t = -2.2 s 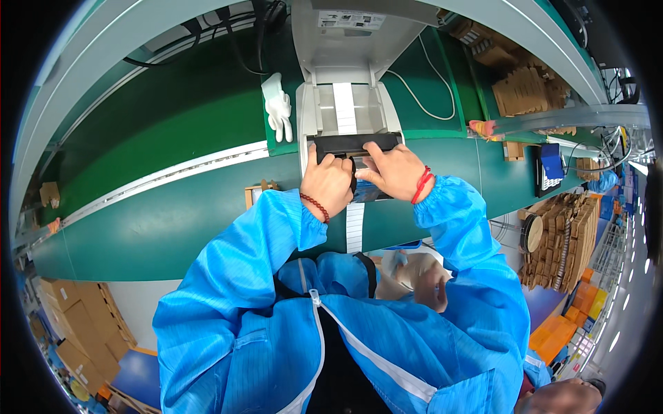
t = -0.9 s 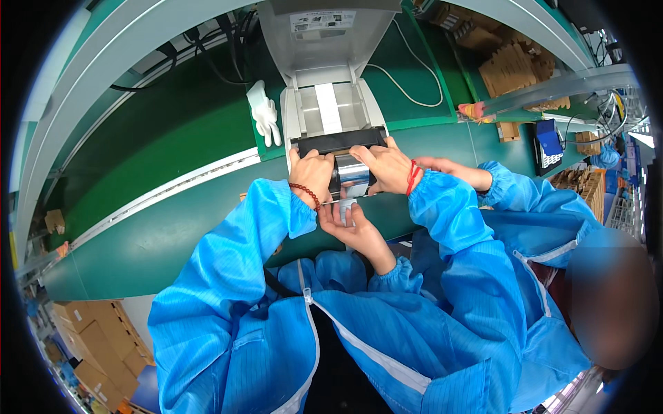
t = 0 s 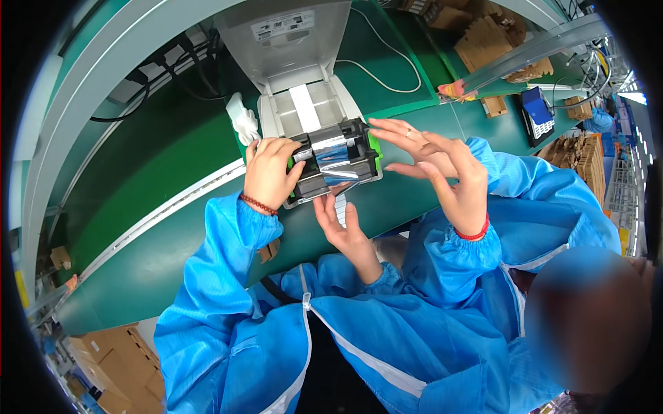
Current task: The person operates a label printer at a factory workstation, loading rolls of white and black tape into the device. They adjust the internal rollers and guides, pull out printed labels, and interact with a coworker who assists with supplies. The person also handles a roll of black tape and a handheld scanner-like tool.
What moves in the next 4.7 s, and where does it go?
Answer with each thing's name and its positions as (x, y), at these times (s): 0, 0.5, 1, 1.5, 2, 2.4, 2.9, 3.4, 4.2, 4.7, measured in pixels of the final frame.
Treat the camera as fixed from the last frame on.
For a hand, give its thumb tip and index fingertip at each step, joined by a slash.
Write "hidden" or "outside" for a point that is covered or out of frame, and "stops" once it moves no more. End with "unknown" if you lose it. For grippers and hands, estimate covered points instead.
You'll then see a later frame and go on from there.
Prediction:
right hand: (427, 162)/(430, 135) (420, 162)/(421, 134) (411, 150)/(409, 123) (401, 157)/(402, 134) (368, 152)/(370, 127) (352, 149)/(350, 135) (355, 141)/(353, 125) (397, 156)/(397, 143) (344, 224)/(344, 213) (353, 237)/(351, 229)

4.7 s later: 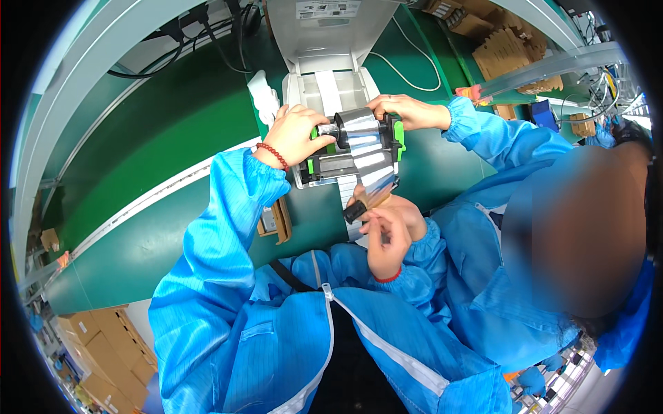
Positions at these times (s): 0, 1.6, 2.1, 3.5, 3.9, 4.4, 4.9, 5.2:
black printer ribbon roll: (358, 125) (350, 143) (346, 137) (461, 160) stops
black spindle with cardboard core: (368, 202) (368, 202) (368, 202) (458, 223) (477, 226) stops
black plastic ribbon spindle: (352, 127) (347, 142) (345, 138) (456, 156) stops
black hinged printhead assembly with green knobs: (350, 153) (343, 155) (340, 155) (335, 143) stops
left hand: (330, 141)/(323, 125) (321, 156)/(319, 137) (325, 154)/(323, 136) (426, 219)/(431, 198) (441, 221)/(446, 202) (442, 224)/(442, 209) stops
right hand: (374, 219)/(373, 212) (399, 190)/(401, 171) (401, 170)/(403, 153) (456, 216)/(452, 207) (458, 225)/(460, 215) (454, 233)/(451, 221) (457, 235)/(453, 228) (460, 228)/(456, 222)

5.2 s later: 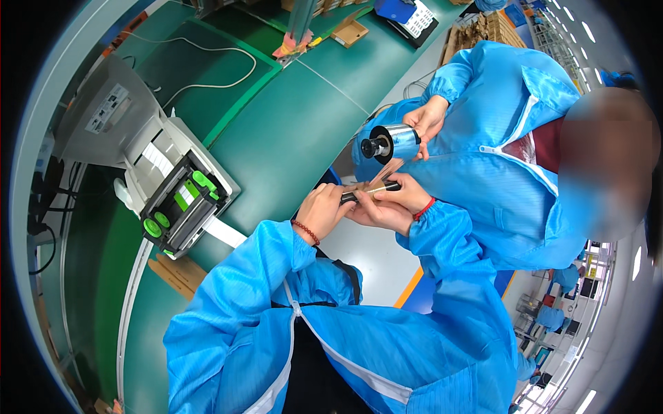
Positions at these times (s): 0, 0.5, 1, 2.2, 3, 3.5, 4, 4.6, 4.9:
black spindle with cardboard core: (370, 190) (353, 207) (320, 231) hidden hidden hidden hidden hidden hidden
left hand: (351, 205)/(342, 191) (333, 219)/(327, 205) (315, 245)/(302, 233) (213, 309)/(213, 305) (215, 308)/(216, 302) (270, 306)/(266, 301) (293, 315)/(288, 310) (309, 387)/(303, 381) (323, 384)/(315, 377)
right hand: (376, 196)/(373, 190) (360, 219)/(354, 199) (319, 247)/(313, 227) (215, 289)/(210, 287) (214, 307)/(206, 306) (245, 302)/(233, 301) (265, 314)/(251, 314) (308, 375)/(294, 376) (322, 364)/(306, 365)

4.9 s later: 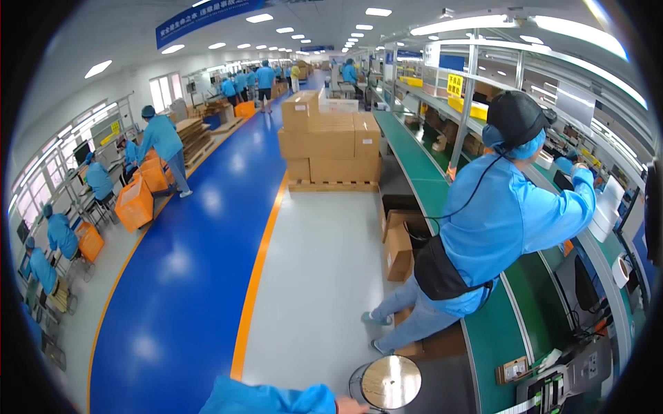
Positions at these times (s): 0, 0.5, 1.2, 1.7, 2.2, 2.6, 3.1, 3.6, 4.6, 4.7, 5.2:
black spindle with cardboard core: hidden (470, 382) (469, 347) (443, 336) (414, 323) (412, 343) (394, 329) (391, 356) outside outside outside
left hand: (374, 403)/(374, 396) (322, 102)/(327, 74) (345, 129)/(346, 109) (317, 110)/(317, 97) (294, 122)/(292, 113) (261, 137)/(257, 131) (323, 200)/(332, 187) (362, 346)/(384, 331) (373, 413)/(381, 406) outside outside
right hand: (383, 413)/(390, 401) (458, 385)/(468, 375) (459, 349)/(467, 343) (439, 329)/(441, 331) (406, 320)/(413, 318) (404, 339)/(413, 338) (382, 330)/(395, 322) (354, 357)/(354, 350) outside outside outside

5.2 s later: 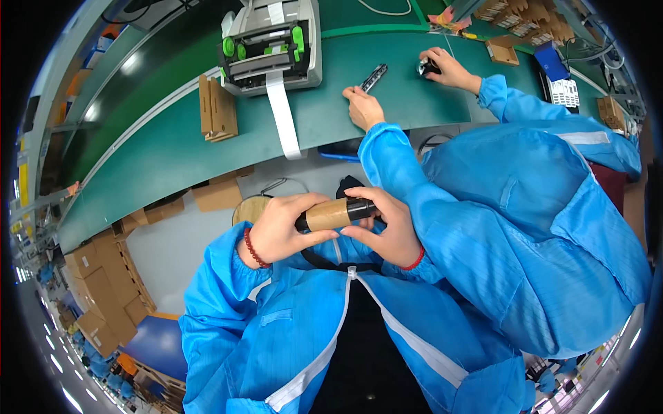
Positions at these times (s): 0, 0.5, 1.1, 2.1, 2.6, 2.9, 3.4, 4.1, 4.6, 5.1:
black spindle with cardboard core: (334, 214) (326, 176) (292, 131) hidden hidden hidden hidden (309, 203) (306, 203) (296, 189)
left hand: (335, 237)/(330, 201) (308, 192)/(293, 159) (262, 144)/(259, 114) (279, 178)/(273, 177) (310, 184)/(307, 189) (317, 190)/(313, 197) (330, 216)/(324, 217) (295, 214)/(292, 195) (299, 218)/(299, 194) (291, 201)/(291, 184)
right hand: (346, 226)/(349, 195) (356, 192)/(359, 164) (324, 148)/(330, 121) (277, 206)/(285, 201) (425, 131)/(400, 127) (433, 129)/(407, 122) (375, 321)/(351, 327) (310, 222)/(318, 191) (312, 209)/(320, 190) (310, 195)/(312, 178)

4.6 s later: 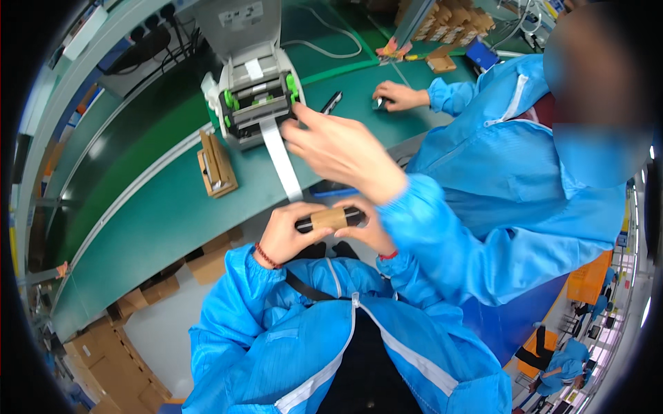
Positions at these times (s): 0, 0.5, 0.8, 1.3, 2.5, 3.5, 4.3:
black spindle with cardboard core: (329, 218) (313, 214) (303, 216) (287, 208) (258, 92) (257, 97) (260, 99)
left hand: (328, 231)/(322, 211) (314, 223)/(308, 210) (305, 225)/(296, 213) (287, 215)/(280, 208) (229, 111)/(224, 98) (237, 114)/(233, 97) (256, 111)/(256, 92)
right hand: (336, 222)/(337, 207) (327, 217)/(324, 204) (313, 216)/(310, 204) (294, 211)/(292, 200) (282, 92)/(279, 79) (279, 96)/(276, 83) (288, 104)/(300, 79)

